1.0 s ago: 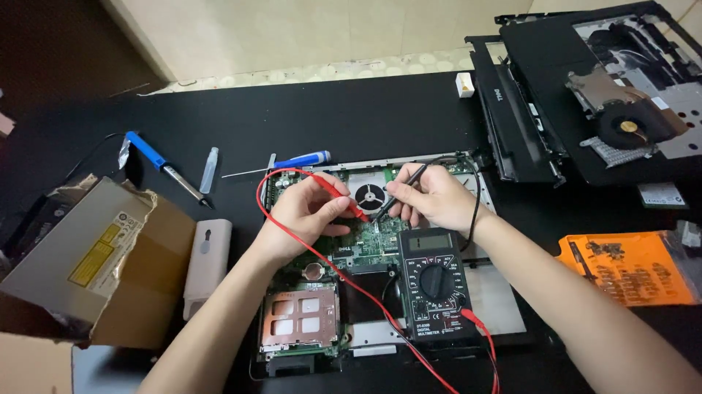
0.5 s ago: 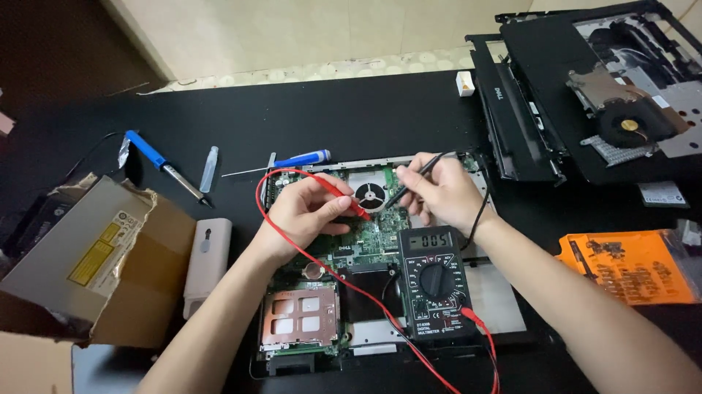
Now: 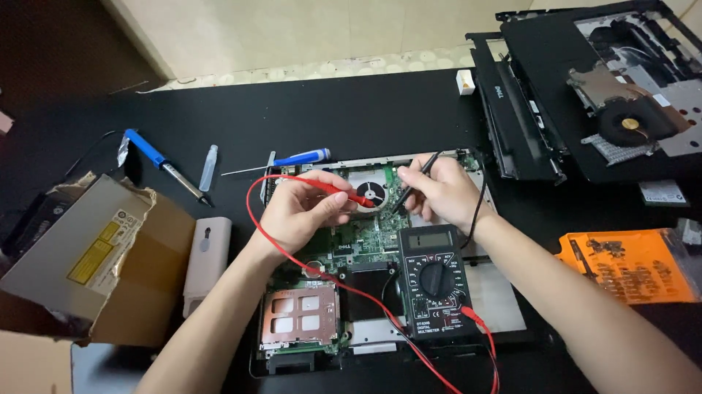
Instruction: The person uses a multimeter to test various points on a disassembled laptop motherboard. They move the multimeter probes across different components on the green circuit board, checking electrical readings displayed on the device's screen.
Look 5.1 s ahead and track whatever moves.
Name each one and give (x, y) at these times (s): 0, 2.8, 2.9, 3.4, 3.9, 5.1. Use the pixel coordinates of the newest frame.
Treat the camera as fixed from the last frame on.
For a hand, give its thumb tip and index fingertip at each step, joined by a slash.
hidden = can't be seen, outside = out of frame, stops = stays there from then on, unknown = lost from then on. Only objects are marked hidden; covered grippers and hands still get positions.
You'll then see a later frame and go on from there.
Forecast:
red multimeter probe: (344, 194) hidden hidden (366, 187) (349, 193) (350, 196)

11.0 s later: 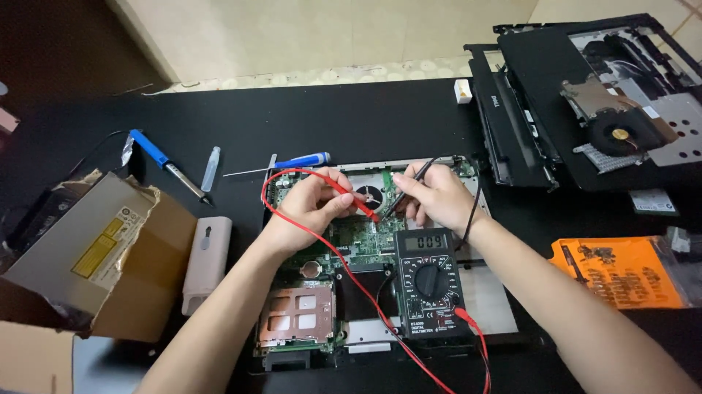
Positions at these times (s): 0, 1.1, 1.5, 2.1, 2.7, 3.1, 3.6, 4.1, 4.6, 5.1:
black multimeter probe: (410, 185) (422, 176) stops
left hand: (356, 197)/(356, 189) (362, 206)/(369, 196) (360, 206)/(365, 198) stops
right hand: (396, 177)/(400, 194) (411, 159)/(413, 182) stops

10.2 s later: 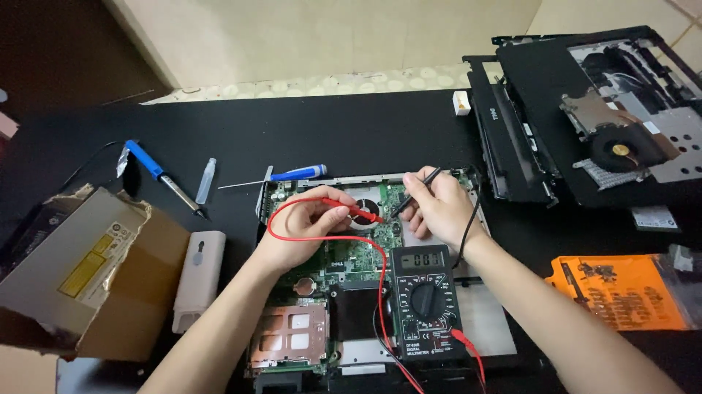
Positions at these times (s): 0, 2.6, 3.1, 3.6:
red multimeter probe: (353, 210) (430, 190) (434, 195) (439, 200)
black multimeter probe: (417, 192) (436, 185) (434, 189) (435, 194)
right hand: (406, 175)/(405, 194) (406, 161)/(399, 187) (403, 167)/(397, 194) (403, 176)/(402, 202)

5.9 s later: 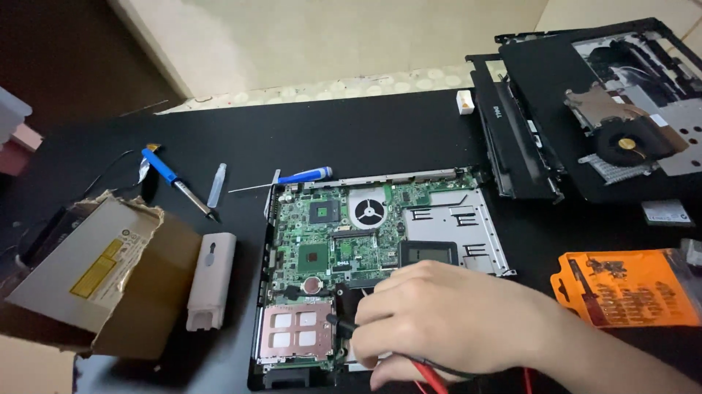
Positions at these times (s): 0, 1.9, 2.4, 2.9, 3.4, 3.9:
red multimeter probe: (426, 372) (559, 112) (555, 107) (529, 115) (524, 116) (517, 133)
black multimeter probe: (351, 327) (611, 44) (601, 38) (565, 59) (565, 54) (560, 61)
silver optical drive with yellow label: (84, 266) (86, 280) (79, 287) (70, 296) (55, 313) (55, 313)
left hand: (44, 265)/(29, 260) (52, 266)/(35, 239) unknown
right hand: (360, 373)/(380, 360) (586, 75)/(563, 47) (579, 71)/(551, 49) (547, 85)/(520, 64) (546, 90)/(516, 66) (543, 99)/(513, 72)

